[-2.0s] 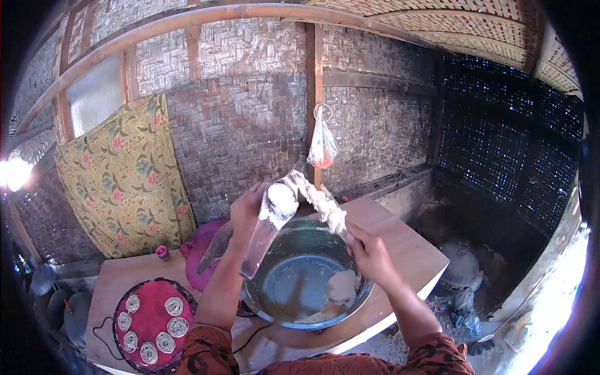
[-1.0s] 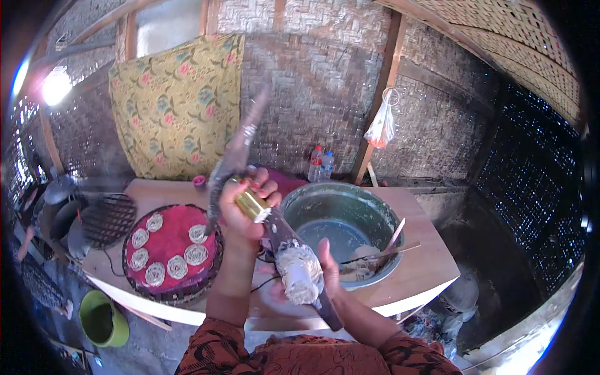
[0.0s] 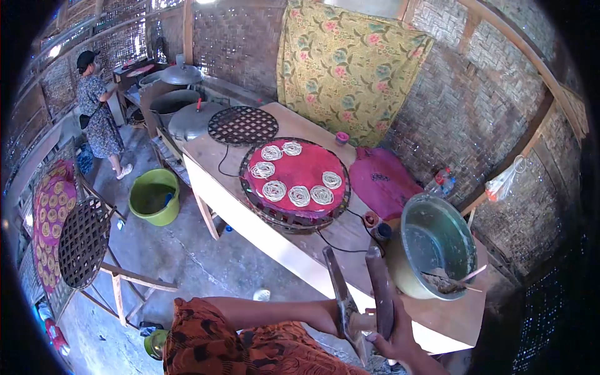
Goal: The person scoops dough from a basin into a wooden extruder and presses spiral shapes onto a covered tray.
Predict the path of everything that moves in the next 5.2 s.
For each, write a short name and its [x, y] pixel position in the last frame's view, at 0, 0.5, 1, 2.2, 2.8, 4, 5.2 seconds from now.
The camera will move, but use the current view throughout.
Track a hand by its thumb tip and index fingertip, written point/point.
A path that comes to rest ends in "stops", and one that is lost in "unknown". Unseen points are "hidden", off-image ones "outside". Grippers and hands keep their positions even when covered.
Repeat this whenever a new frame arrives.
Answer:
wooden extruder handle with brass barrel: [346, 311] [315, 214] [325, 118] [319, 114] [330, 116] [338, 139] [288, 126]
wooden extruder plunger with white piston: [381, 302] [362, 219] [349, 106] [329, 108] [341, 111] [346, 135] [298, 120]
left hand: [350, 339]/[358, 328] [308, 196]/[328, 187] [323, 56]/[344, 65] [304, 79]/[312, 84] [320, 80]/[326, 86] [324, 104]/[331, 109] [271, 91]/[274, 94]
right hand: [363, 340]/[386, 291] [347, 251]/[324, 252] [373, 132]/[336, 151] [337, 116]/[334, 132] [354, 121]/[345, 138] [355, 143]/[354, 161] [313, 128]/[313, 149]

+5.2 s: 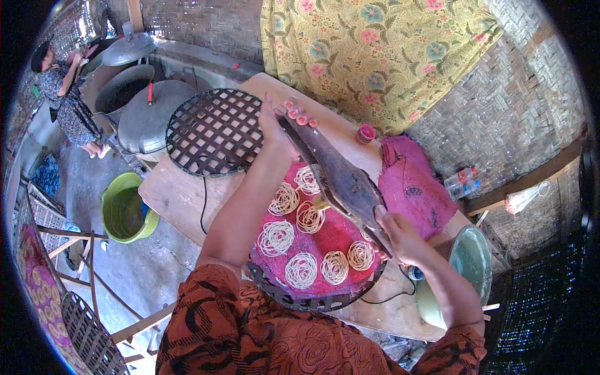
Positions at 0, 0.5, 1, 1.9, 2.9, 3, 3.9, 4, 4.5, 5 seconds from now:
wooden extruder handle with brass barrel: [327, 195] [325, 193] [355, 191] [354, 197] [368, 294] [412, 277] [538, 265] [528, 254] [503, 266] [505, 271]
wooden extruder plunger with white piston: [347, 183] [341, 185] [371, 178] [366, 184] [375, 345] outside [527, 293] [510, 292] [484, 298] [491, 300]
left hand: [274, 94]/[285, 108] [284, 95]/[297, 115] [310, 107]/[325, 117] [310, 111]/[319, 127] [382, 320]/[390, 310] [403, 328]/[410, 319] [535, 272]/[541, 261] [524, 264]/[529, 256] [498, 277]/[502, 271] [502, 281]/[502, 276]
right hand: [379, 209]/[374, 239] [369, 211]/[362, 232] [402, 197]/[397, 231] [391, 203]/[392, 229] [412, 345]/[406, 308] outside [487, 300]/[486, 293] [470, 315]/[475, 309] [494, 296]/[501, 284] [483, 317]/[484, 310]

